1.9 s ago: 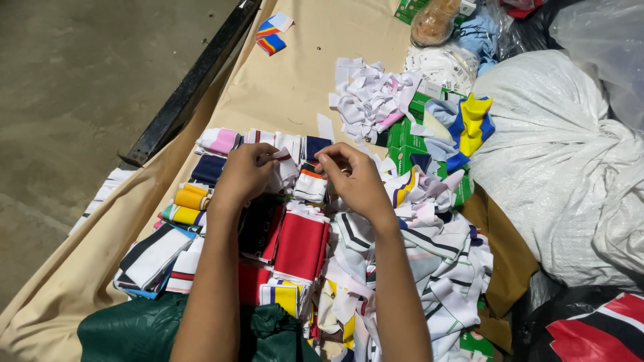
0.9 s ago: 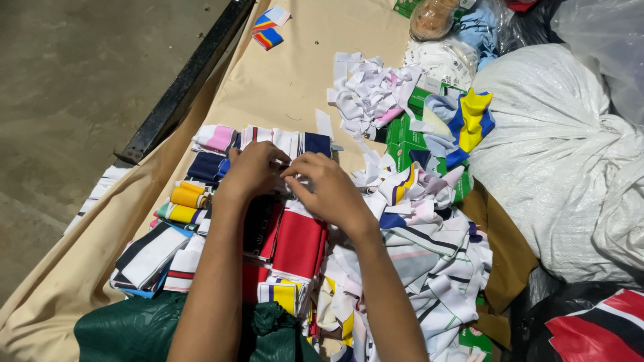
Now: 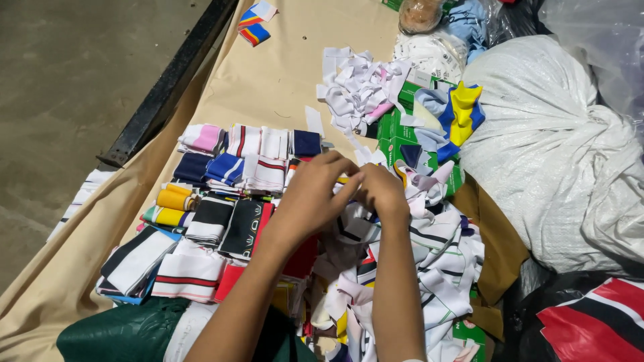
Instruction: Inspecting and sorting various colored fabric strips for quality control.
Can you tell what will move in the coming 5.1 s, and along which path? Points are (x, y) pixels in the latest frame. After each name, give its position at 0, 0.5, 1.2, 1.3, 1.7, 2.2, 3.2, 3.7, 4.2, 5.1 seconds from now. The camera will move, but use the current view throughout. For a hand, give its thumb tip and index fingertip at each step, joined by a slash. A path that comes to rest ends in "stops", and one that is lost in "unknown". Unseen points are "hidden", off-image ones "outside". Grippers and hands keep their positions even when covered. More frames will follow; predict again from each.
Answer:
white strip with yellow and purple edge: (401, 179) (373, 156) (378, 164) (375, 163) hidden hidden hidden hidden hidden (368, 177)
bunch of loose, mostly white fabric strips: (411, 223) (382, 206) (371, 199) (366, 196) (367, 188) (365, 188) (387, 195) (372, 193) (387, 174) (393, 173)
left hand: (361, 179)/(356, 179) (365, 219)/(356, 192) (348, 244)/(345, 215) (352, 237)/(354, 225) (351, 175)/(352, 174) (360, 214)/(353, 220) (350, 254)/(360, 223) (364, 174)/(368, 162) (377, 195)/(363, 173) (358, 149)/(364, 151)
right hand: (355, 191)/(353, 185) (380, 158)/(364, 144) (388, 177)/(384, 165) (382, 177)/(383, 164) (368, 169)/(382, 165) (367, 208)/(366, 197) (402, 194)/(410, 187) (364, 162)/(355, 162) (397, 158)/(394, 165) (397, 153)/(397, 163)

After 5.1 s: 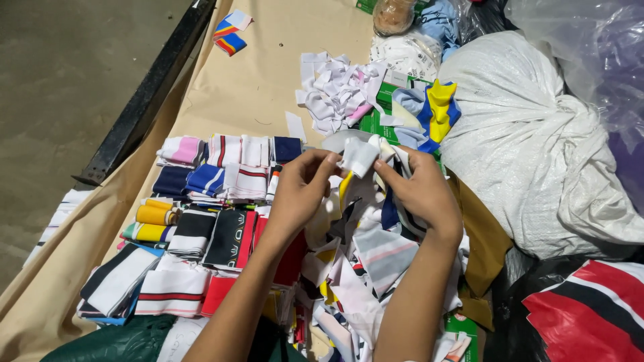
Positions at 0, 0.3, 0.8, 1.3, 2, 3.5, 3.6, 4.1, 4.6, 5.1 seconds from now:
yellow and white striped fabric strip: hidden hidden hidden hidden (324, 236) (324, 236) (324, 236) (338, 222) (339, 165) (401, 164)
white strip with yellow and purple edge: (346, 183) (352, 183) (361, 184) (351, 174) (344, 179) (304, 142) (301, 150) (289, 166) stops
bunch of loose, mostly white fabric strips: (368, 178) (368, 180) (366, 186) (366, 184) (374, 197) (364, 212) (361, 207) (363, 200) (373, 217) (373, 217)
left hand: (336, 156)/(343, 157) (347, 173)/(350, 169) (350, 181)/(338, 155) (352, 186)/(339, 148) (323, 154)/(345, 162) (310, 144)/(309, 127) (335, 160)/(327, 163) (333, 225)/(339, 220) (348, 166)/(347, 154) (380, 248)/(368, 239)
right hand: (374, 158)/(374, 167) (366, 174)/(367, 172) (382, 171)/(374, 178) (368, 170)/(367, 159) (369, 175)/(373, 158) (346, 177)/(349, 188) (356, 174)/(359, 176) (349, 175)/(355, 162) (359, 172)/(357, 175) (436, 133)/(429, 131)

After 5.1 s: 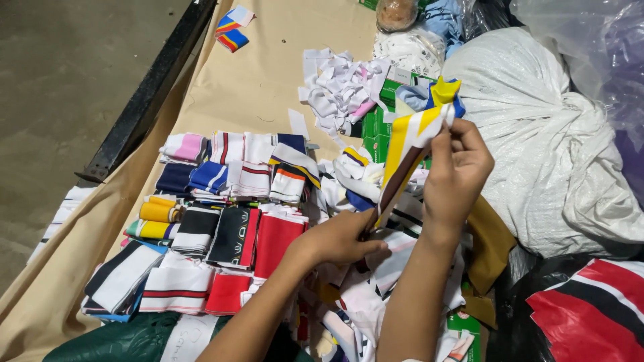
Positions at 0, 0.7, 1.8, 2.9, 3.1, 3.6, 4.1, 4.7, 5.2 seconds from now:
yellow and white striped fabric strip: (404, 159) (381, 156) (402, 152) (373, 168) (388, 155) (328, 176) (304, 168) (333, 160) (321, 163)
left hand: (382, 243)/(370, 235) (367, 191)/(372, 172) (363, 221)/(359, 226) (378, 201)/(377, 188) (372, 203)/(361, 224) (320, 134)/(336, 149) (283, 123)/(304, 119) (317, 136)/(340, 154) (310, 146)/(318, 155)
right hand: (439, 127)/(432, 126) (407, 124)/(416, 116) (445, 122)/(430, 118) (402, 150)/(382, 151) (430, 138)/(403, 132) (375, 140)/(365, 127) (322, 205)/(320, 200) (336, 170)/(331, 142) (334, 179)/(335, 142)

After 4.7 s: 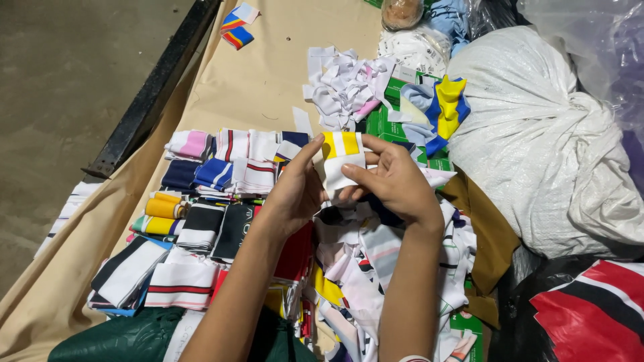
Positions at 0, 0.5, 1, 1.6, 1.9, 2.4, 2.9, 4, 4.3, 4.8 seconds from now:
yellow and white striped fabric strip: (340, 161) (328, 163) (325, 161) (323, 157) (321, 151) (327, 150) (332, 155) (335, 165) (340, 167) (352, 179)
left hand: (323, 136)/(346, 155) (315, 146)/(323, 155) (314, 128)/(330, 141) (300, 131)/(307, 133) (261, 125)/(262, 105) (246, 127)/(245, 96) (261, 141)/(236, 92) (332, 182)/(327, 103) (345, 204)/(321, 109) (353, 193)/(349, 180)
right hand: (342, 171)/(337, 142) (340, 179)/(341, 142) (333, 167)/(337, 192) (350, 173)/(359, 202) (412, 172)/(409, 188) (418, 150)/(418, 141) (427, 138)/(428, 117) (343, 158)/(348, 142) (342, 164)/(348, 142) (376, 152)/(378, 130)

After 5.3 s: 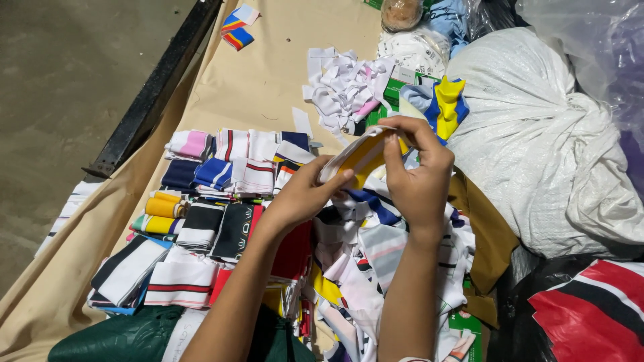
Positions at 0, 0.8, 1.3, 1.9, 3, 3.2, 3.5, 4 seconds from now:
yellow and white striped fabric strip: (363, 157) (314, 159) (334, 163) (300, 151) (294, 175) (297, 175) stops
left hand: (359, 170)/(350, 170) (275, 123)/(329, 121) (318, 142)/(346, 146) (291, 149)/(292, 134) (276, 188)/(285, 187) (286, 189)/(289, 179) (281, 191)/(294, 185) (275, 188)/(295, 189)
right hand: (392, 135)/(380, 124) (326, 174)/(315, 169) (333, 151)/(331, 137) (317, 146)/(320, 129) (302, 192)/(304, 181) (314, 160)/(317, 162) (317, 174)/(318, 161) (313, 160)/(314, 159)

